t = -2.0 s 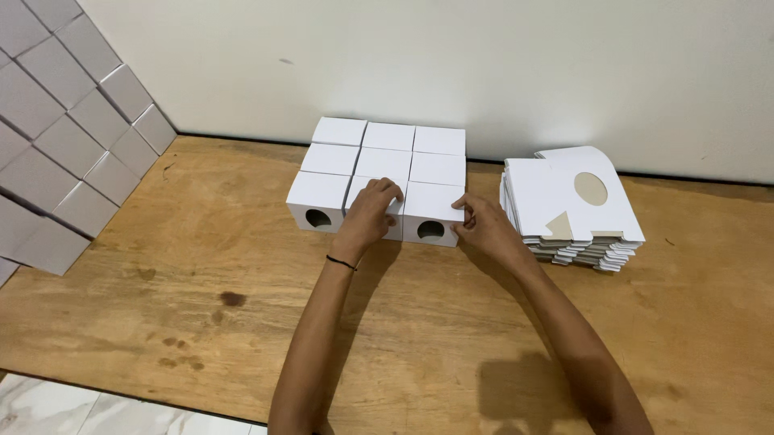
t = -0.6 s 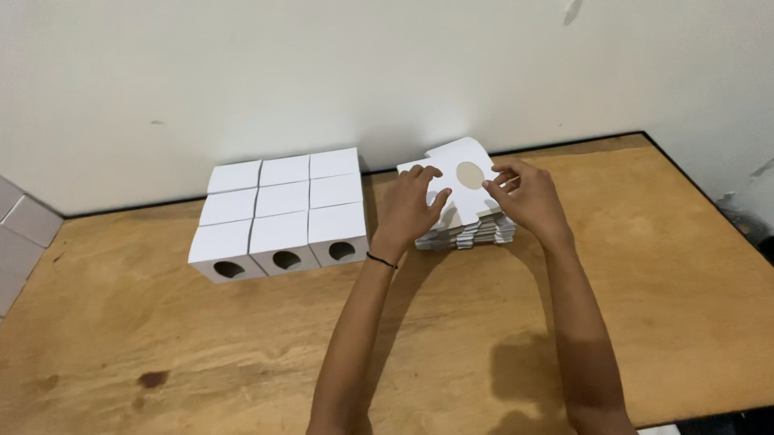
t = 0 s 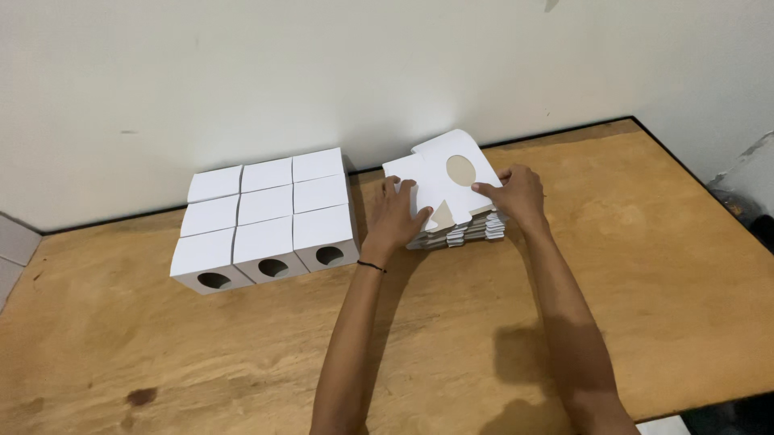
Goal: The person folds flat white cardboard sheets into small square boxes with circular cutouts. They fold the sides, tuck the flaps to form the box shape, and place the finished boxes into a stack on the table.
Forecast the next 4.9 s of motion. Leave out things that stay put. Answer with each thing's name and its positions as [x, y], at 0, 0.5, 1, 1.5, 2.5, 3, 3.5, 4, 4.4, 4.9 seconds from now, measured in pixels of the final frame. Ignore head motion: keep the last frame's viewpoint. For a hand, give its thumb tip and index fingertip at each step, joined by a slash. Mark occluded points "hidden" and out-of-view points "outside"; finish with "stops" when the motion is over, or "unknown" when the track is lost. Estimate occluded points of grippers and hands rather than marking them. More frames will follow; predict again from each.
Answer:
white cardboard box blank with circular cutout: [445, 181] [470, 142] [456, 126] [466, 172] [524, 176] [514, 171] [472, 168] [468, 174] [479, 177] [478, 145]
left hand: [429, 210]/[413, 185] [444, 176]/[422, 150] [430, 168]/[444, 165] [445, 234]/[464, 158] [474, 238]/[458, 140] [430, 218]/[428, 129] [393, 163]/[411, 186] [381, 155]/[404, 179] [390, 159]/[406, 192] [383, 154]/[396, 185]
right hand: [476, 188]/[495, 182] [520, 149]/[512, 156] [436, 187]/[471, 131] [439, 262]/[463, 154] [488, 259]/[479, 194] [480, 234]/[475, 170] [457, 182]/[484, 166] [539, 151]/[522, 169] [555, 138]/[528, 150] [558, 139]/[522, 154]

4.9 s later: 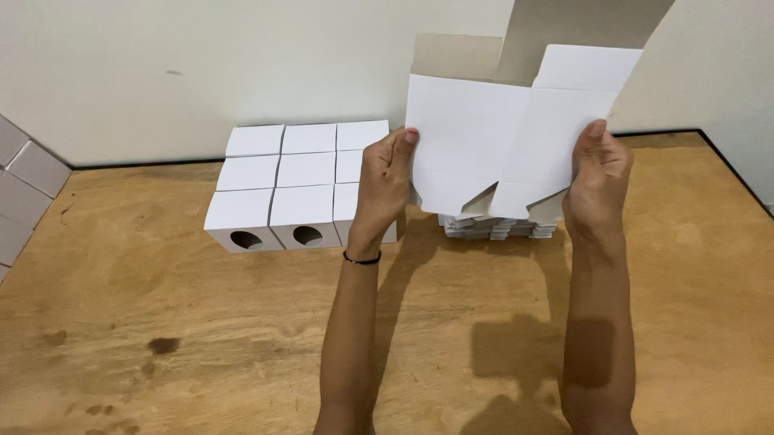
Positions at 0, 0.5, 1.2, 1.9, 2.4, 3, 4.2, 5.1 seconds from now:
white cardboard box blank with circular cutout: [510, 123] [503, 109] [452, 136] [447, 156] [507, 127] [532, 113] [486, 121] [509, 158]
left hand: [406, 129]/[418, 165] [398, 125]/[414, 161] [468, 149]/[375, 89] [435, 114]/[444, 116] [477, 196]/[459, 106] [470, 155]/[463, 104] [454, 156]/[415, 119] [492, 166]/[483, 180]
right hand: [606, 120]/[560, 135] [591, 140]/[554, 165] [518, 166]/[481, 156] [469, 227]/[474, 145] [524, 154]/[562, 118] [573, 122]/[594, 120] [475, 162]/[475, 164] [528, 157]/[528, 172]

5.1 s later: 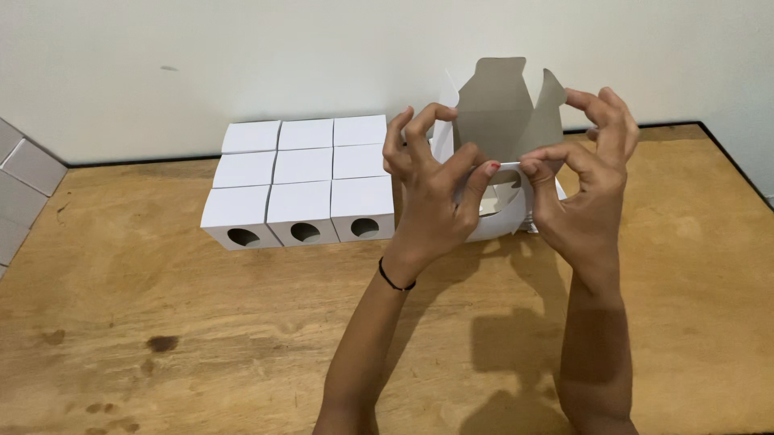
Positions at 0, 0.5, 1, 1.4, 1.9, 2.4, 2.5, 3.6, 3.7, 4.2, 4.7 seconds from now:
white cardboard box blank with circular cutout: [505, 151] [501, 148] [498, 159] [491, 163] [499, 152] [508, 135] [508, 135] [519, 162] [517, 159] [514, 161] [505, 150]
left hand: [488, 160]/[480, 174] [477, 159]/[471, 174] [441, 158]/[436, 179] [461, 167]/[461, 174] [472, 185]/[430, 94] [494, 199]/[445, 116] [493, 199]/[441, 113] [500, 227]/[519, 153] [506, 224]/[515, 150] [496, 222]/[502, 149] [479, 206]/[476, 136]
right hand: [525, 150]/[524, 165] [532, 146]/[533, 173] [548, 153]/[546, 180] [546, 147]/[544, 157] [509, 172]/[546, 138] [546, 157]/[546, 154] [529, 160]/[547, 150] [539, 154]/[553, 122] [543, 150]/[560, 110] [568, 136]/[560, 156] [557, 140]/[582, 187]

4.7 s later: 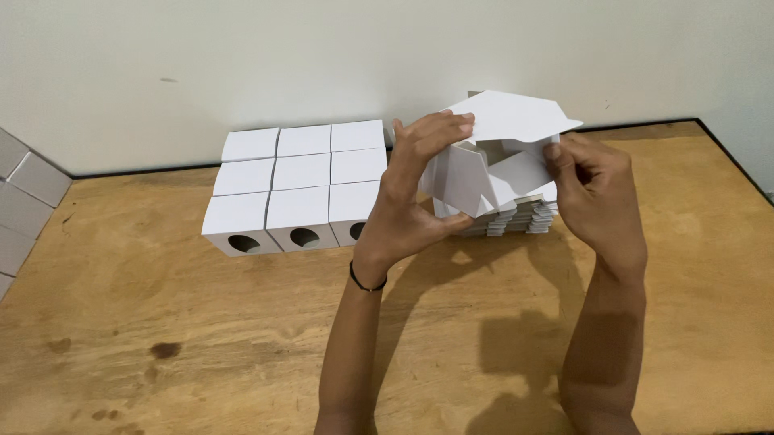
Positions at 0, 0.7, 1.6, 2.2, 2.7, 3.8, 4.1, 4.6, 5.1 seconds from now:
white cardboard box blank with circular cutout: [498, 151] [508, 164] [509, 165] [523, 182] [539, 176] [521, 180] [532, 170] [516, 170] [526, 169]
left hand: [474, 207]/[468, 137] [491, 223]/[491, 145] [504, 221]/[484, 129] [485, 233]/[466, 121] [501, 215]/[517, 160] [468, 158]/[466, 120] [470, 162]/[478, 128] [464, 156]/[469, 121] [464, 166]/[474, 124]
right hand: [550, 139]/[575, 185] [560, 143]/[548, 154] [570, 132]/[567, 167] [572, 155]/[554, 146] [598, 132]/[589, 148] [569, 165]/[560, 162] [599, 156]/[586, 162] [570, 168]/[563, 161] [583, 160]/[572, 162]

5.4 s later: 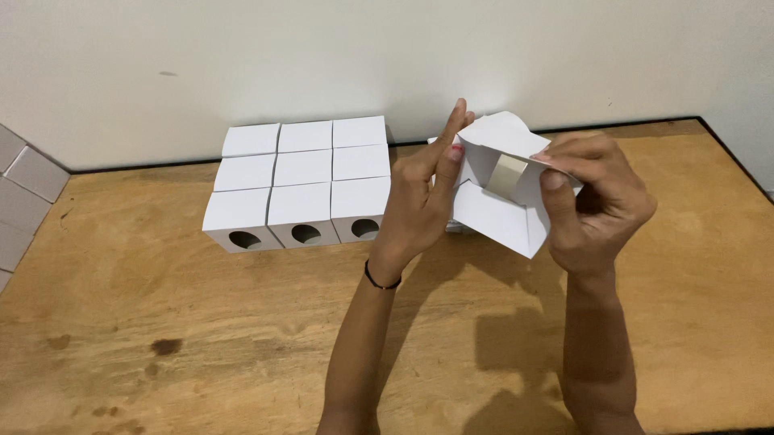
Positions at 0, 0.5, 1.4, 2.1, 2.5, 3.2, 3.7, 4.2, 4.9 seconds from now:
white cardboard box blank with circular cutout: [508, 181] [499, 182] [472, 131] [485, 151] [483, 156] [481, 155] [485, 153] [495, 156] [490, 145]
left hand: [455, 148]/[460, 103] [446, 146]/[457, 113] [435, 140]/[416, 98] [451, 147]/[436, 92] [465, 157]/[448, 111] [461, 153]/[437, 113] [465, 152]/[449, 110] [477, 161]/[452, 99] [501, 180]/[472, 117]
right hand: [552, 167]/[543, 162] [533, 172]/[525, 168] [505, 165]/[521, 120] [500, 197]/[520, 180] [497, 184]/[521, 184] [492, 177]/[499, 165] [480, 173]/[545, 118] [511, 166]/[539, 118] [530, 158]/[535, 92]

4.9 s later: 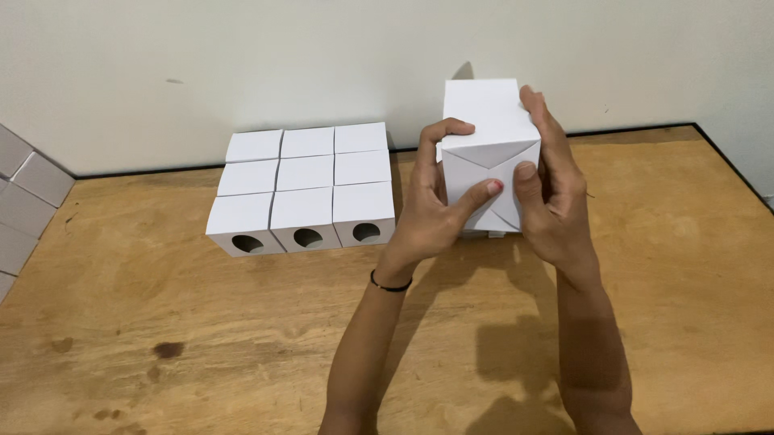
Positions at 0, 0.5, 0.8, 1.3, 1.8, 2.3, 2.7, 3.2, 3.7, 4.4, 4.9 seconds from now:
white cardboard box blank with circular cutout: [489, 150] [490, 141] [496, 145] [468, 124] [443, 116] [438, 114] [427, 112] [472, 123] [496, 140] [510, 134] [505, 171]
left hand: [499, 183]/[471, 123] [523, 180]/[479, 137] [528, 188]/[487, 140] [504, 170]/[447, 125] [465, 156]/[403, 120] [457, 153]/[397, 120] [446, 151]/[383, 122] [479, 174]/[434, 122] [514, 188]/[487, 137] [501, 197]/[505, 138] [474, 204]/[403, 85]
right hand: [527, 162]/[531, 99] [540, 152]/[549, 106] [555, 152]/[553, 113] [518, 162]/[516, 118] [503, 169]/[508, 105] [499, 163]/[501, 120] [502, 168]/[489, 123] [533, 170]/[542, 97] [547, 160]/[547, 114] [543, 172]/[516, 119] [523, 220]/[541, 104]

